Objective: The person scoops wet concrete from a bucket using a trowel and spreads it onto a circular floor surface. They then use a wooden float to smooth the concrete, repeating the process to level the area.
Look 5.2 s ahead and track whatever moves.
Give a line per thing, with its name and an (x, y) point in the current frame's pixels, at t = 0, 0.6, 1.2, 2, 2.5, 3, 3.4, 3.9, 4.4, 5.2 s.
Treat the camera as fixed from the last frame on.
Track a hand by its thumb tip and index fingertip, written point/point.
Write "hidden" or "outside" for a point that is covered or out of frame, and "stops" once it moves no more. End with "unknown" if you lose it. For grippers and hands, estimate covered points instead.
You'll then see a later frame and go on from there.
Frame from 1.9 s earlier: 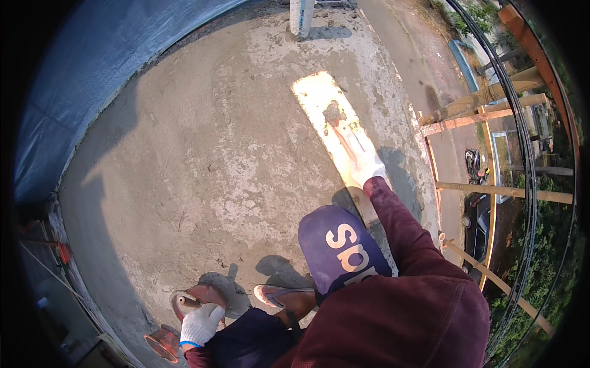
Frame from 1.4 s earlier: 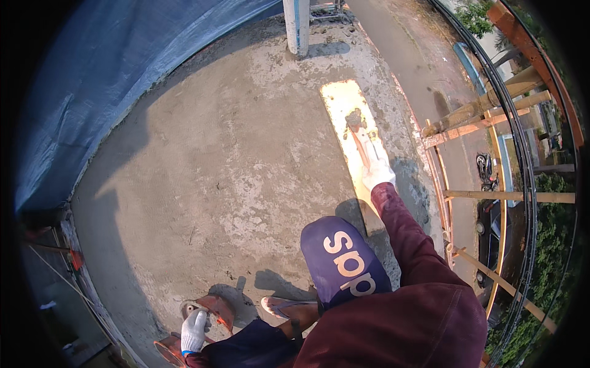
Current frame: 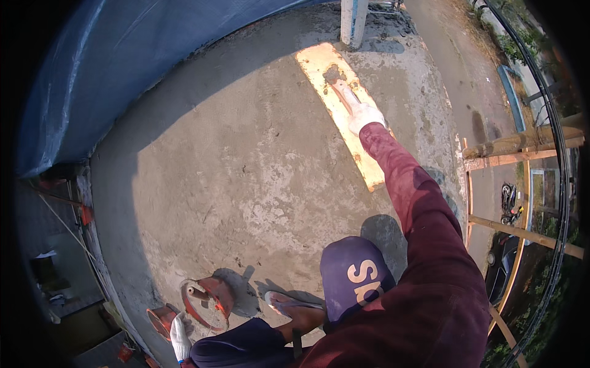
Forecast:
long wooden float: (348, 103) (402, 184) (424, 178) (253, 179) (274, 176) (325, 248) (338, 250) stops
metal trowel with wooden handle: (198, 294) (198, 294) (198, 294) (198, 294) (198, 294) (198, 294) (198, 294) (195, 299) (221, 300) (237, 232)
left hand: (175, 319)/(180, 314) (190, 327)/(185, 312) (183, 324)/(181, 313) (163, 328)/(160, 319) (173, 353)/(174, 347) (182, 326)/(173, 324) (199, 332)/(183, 337) (222, 326)/(225, 316) (208, 352)/(206, 343) outside/(242, 360)
right hand: (355, 118)/(347, 88) (404, 206)/(410, 184) (423, 192)/(432, 172) (249, 183)/(236, 169) (293, 187)/(277, 168) (349, 260)/(333, 245) (236, 258)/(209, 247) (199, 294)/(194, 289) (225, 302)/(226, 292) (264, 241)/(257, 226)

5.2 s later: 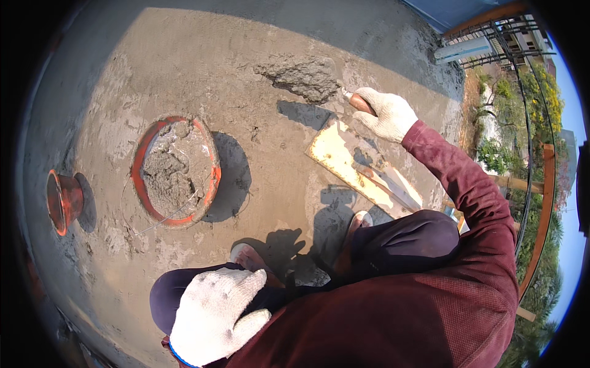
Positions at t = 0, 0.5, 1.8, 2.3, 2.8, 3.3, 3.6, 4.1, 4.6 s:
long wooden float: (373, 175) (373, 175) (373, 175) (373, 175) (373, 175) (373, 175) (367, 180) (402, 75) (396, 87)
metal trowel with wooden handle: (332, 88) (352, 97) (376, 70) (386, 91) (201, 143) (198, 166) stops
left hand: (265, 317)/(261, 279) (292, 272)/(280, 240) (284, 260)/(265, 239) (288, 246)/(278, 223) (294, 290)/(288, 255) (291, 298)/(282, 262) (292, 274)/(287, 247) (273, 289)/(268, 265) (289, 308)/(280, 283)
right hand: (356, 114)/(354, 99) (369, 112)/(371, 106) (386, 81)/(383, 87) (384, 106)/(381, 110) (267, 163)/(252, 147) (339, 142)/(328, 116) (388, 207)/(389, 190) (401, 69)/(405, 61) (391, 89)/(394, 75)

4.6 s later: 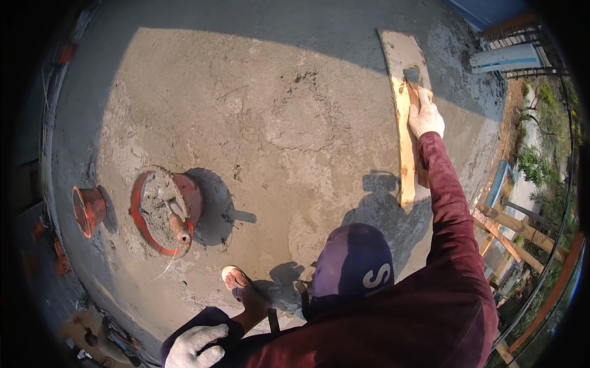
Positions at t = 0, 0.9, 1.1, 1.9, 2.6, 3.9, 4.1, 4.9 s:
long wooden float: (415, 106) (327, 135) (294, 98) (329, 156) (334, 96) (414, 67) (360, 84) (276, 86)
left hand: (223, 347)/(223, 327) (215, 332)/(213, 308) (218, 335)/(212, 308) (222, 321)/(220, 298) (246, 305)/(248, 285) (233, 300)/(230, 278) (240, 302)/(237, 280) (140, 267)/(150, 259)
right hand: (408, 108)/(414, 89) (333, 140)/(324, 115) (287, 89)/(280, 70) (338, 168)/(337, 145) (335, 106)/(326, 80) (414, 68)/(416, 48) (361, 87)/(359, 62) (291, 99)/(273, 74)

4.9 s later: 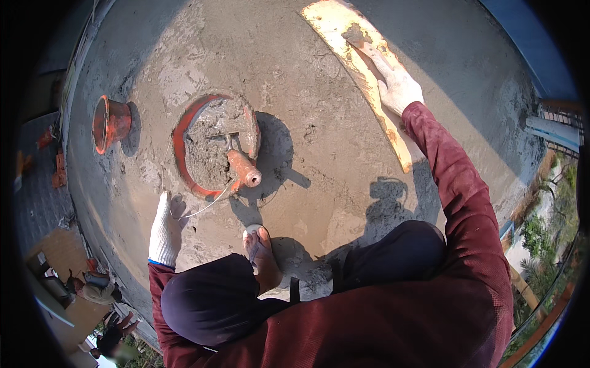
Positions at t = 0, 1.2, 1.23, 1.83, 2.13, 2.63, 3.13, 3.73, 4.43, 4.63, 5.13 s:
long wooden float: (373, 69) (447, 321) (444, 320) (408, 267) (380, 244) (323, 155) (306, 157) (292, 159) (315, 116) (296, 158) (342, 116)
orange bucket of wet concrete with wire handle: (216, 145) (156, 199) (154, 200) (139, 205) stops
left hand: (158, 199)/(170, 193) (109, 198)/(109, 215) (108, 200)/(109, 216) (95, 235)/(101, 225) outside (231, 333)/(242, 318) (219, 307)/(229, 293) (204, 303)/(222, 294) (203, 301)/(219, 291) (207, 293)/(221, 280) (203, 292)/(206, 279)
right hand: (381, 86)/(374, 57) (432, 349)/(464, 331) (429, 345)/(462, 327) (408, 262)/(442, 259) (381, 241)/(399, 247) (319, 175)/(343, 155) (298, 172)/(309, 149) (285, 168)/(292, 148) (308, 112)/(320, 87) (290, 168)/(303, 143) (335, 120)/(349, 94)

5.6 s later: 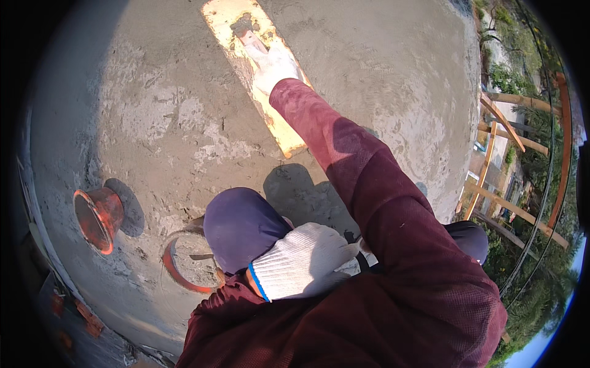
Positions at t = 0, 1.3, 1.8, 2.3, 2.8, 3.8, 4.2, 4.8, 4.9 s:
long wooden float: (263, 69) (305, 102) (346, 112) (374, 115) (351, 95) (370, 98) (397, 99) (419, 85) (429, 96)
left hand: (344, 270)/(349, 248) (325, 108)/(302, 86) (363, 120)/(349, 92) (357, 267)/(354, 253) (357, 268)/(351, 264) (330, 255)/(325, 248) (328, 262)/(323, 255) (359, 257)/(356, 250) (358, 255)/(354, 248)
right hand: (263, 77)/(252, 52) (305, 126)/(307, 114) (333, 124)/(343, 115) (362, 128)/(381, 112) (347, 100)/(358, 85) (354, 109)/(381, 86) (388, 99)/(411, 83) (413, 87)/(431, 71) (423, 96)/(440, 80)

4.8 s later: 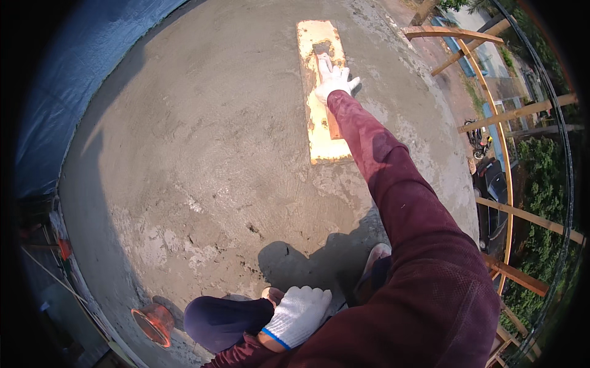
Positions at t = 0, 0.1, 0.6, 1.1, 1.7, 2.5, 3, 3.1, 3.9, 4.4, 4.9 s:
long wooden float: (326, 87) (346, 87) (397, 144) (440, 183) (351, 139) (353, 192) (315, 134) (304, 181) (218, 223) (224, 260) (217, 259)
left hand: (324, 308)/(319, 302) (322, 306)/(316, 300) (300, 287)/(298, 270) (237, 198)/(234, 189) (275, 221)/(275, 203) (269, 320)/(261, 296) (290, 325)/(286, 302) (293, 329)/(286, 305) (266, 339)/(265, 332) (256, 338)/(256, 330) (253, 341)/(259, 325)
right hand: (321, 95)/(326, 64) (341, 93)/(343, 62) (399, 164)/(399, 141) (441, 207)/(448, 191) (358, 148)/(348, 127) (382, 210)/(369, 202) (332, 145)/(320, 128) (341, 177)/(330, 173) (233, 222)/(207, 216) (244, 259)/(226, 261) (234, 257)/(214, 259)

